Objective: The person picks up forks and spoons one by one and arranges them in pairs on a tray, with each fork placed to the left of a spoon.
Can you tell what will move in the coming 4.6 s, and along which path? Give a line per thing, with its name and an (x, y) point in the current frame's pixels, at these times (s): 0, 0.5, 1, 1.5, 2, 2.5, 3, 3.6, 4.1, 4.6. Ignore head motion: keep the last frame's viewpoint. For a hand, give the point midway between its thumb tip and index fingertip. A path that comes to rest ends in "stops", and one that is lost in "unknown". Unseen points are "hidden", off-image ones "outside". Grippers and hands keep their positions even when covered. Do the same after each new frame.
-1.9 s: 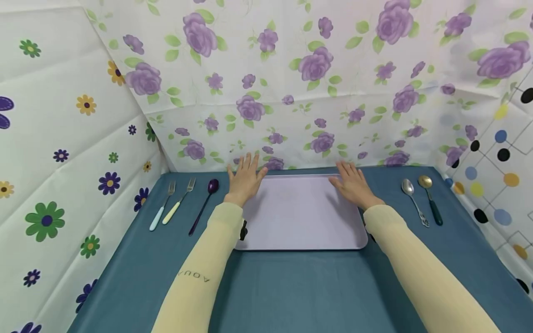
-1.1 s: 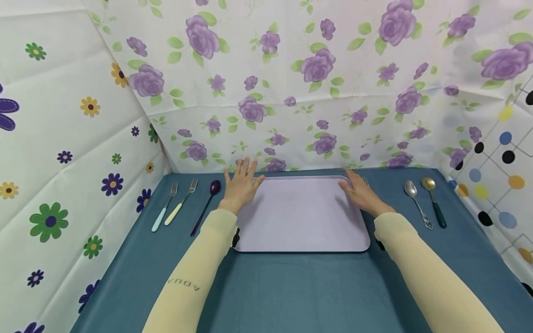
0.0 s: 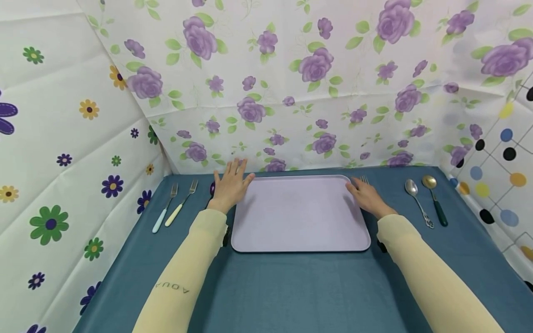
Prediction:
right hand: (344, 180) (348, 189) (349, 191) (349, 191) (349, 191) (348, 191) (349, 195) stops

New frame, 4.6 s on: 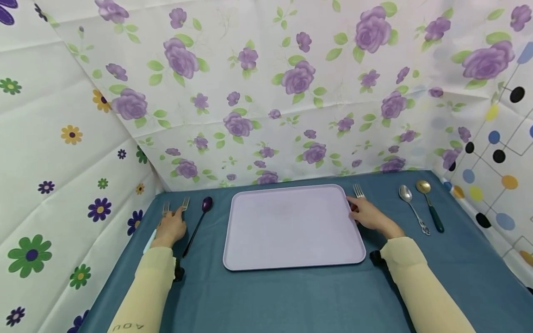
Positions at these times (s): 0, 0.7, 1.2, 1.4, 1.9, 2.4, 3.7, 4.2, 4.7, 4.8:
yellow-handled fork: (174, 219) (175, 219) (176, 218) (177, 219) (178, 221) (178, 220) (191, 215) (195, 216) (203, 216) (205, 216)
left hand: (181, 214) (180, 216) (179, 216) (179, 216) (178, 219) (182, 212) (195, 204) (197, 206) (204, 207) (206, 207)

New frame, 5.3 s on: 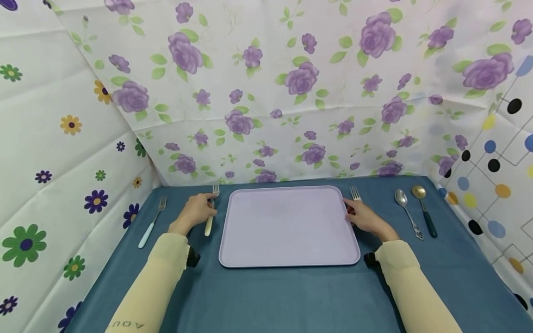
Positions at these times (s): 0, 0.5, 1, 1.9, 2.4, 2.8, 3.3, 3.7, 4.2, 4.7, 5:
yellow-handled fork: (212, 210) (218, 212) (225, 214) (234, 222) (236, 225) stops
left hand: (215, 202) (221, 205) (227, 207) (235, 214) (238, 215) (238, 216) (239, 218) (239, 218) (240, 218) (236, 213) (230, 207)

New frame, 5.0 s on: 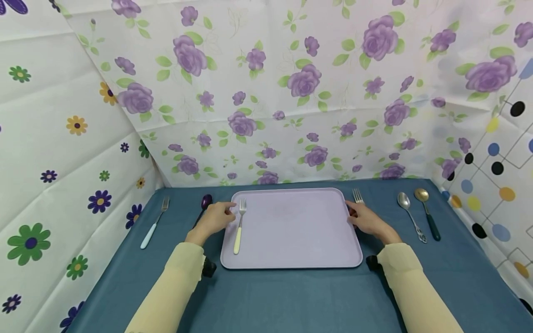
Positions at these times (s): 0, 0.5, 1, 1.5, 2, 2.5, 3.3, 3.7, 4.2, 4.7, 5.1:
long purple spoon: (197, 222) (197, 222) (197, 222) (197, 222) (197, 222) (196, 222) (198, 223) (200, 225) (202, 221) (211, 217) (215, 215)
left hand: (233, 208) (223, 205) (216, 203) (208, 206) (202, 210) (201, 213) (201, 213) (202, 214) (206, 211) (213, 207) (217, 205)

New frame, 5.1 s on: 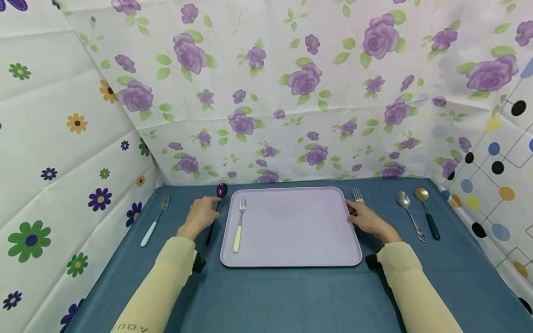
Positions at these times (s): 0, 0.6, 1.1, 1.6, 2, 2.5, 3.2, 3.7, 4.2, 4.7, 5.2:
long purple spoon: (215, 214) (222, 214) (227, 213) (235, 214) (241, 214) (248, 215) (251, 219) stops
left hand: (217, 204) (224, 204) (230, 203) (238, 203) (243, 204) (248, 205) (251, 209) stops

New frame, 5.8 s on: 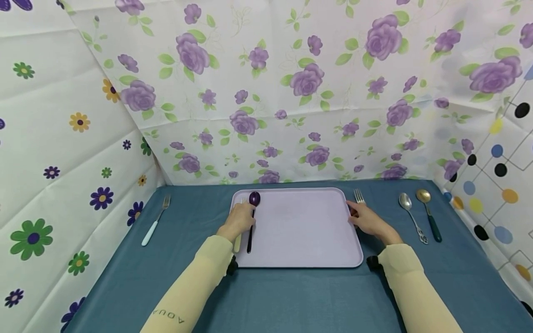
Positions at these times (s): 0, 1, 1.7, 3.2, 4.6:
left hand: (251, 212) (243, 204) (239, 202) (215, 200) (182, 204)

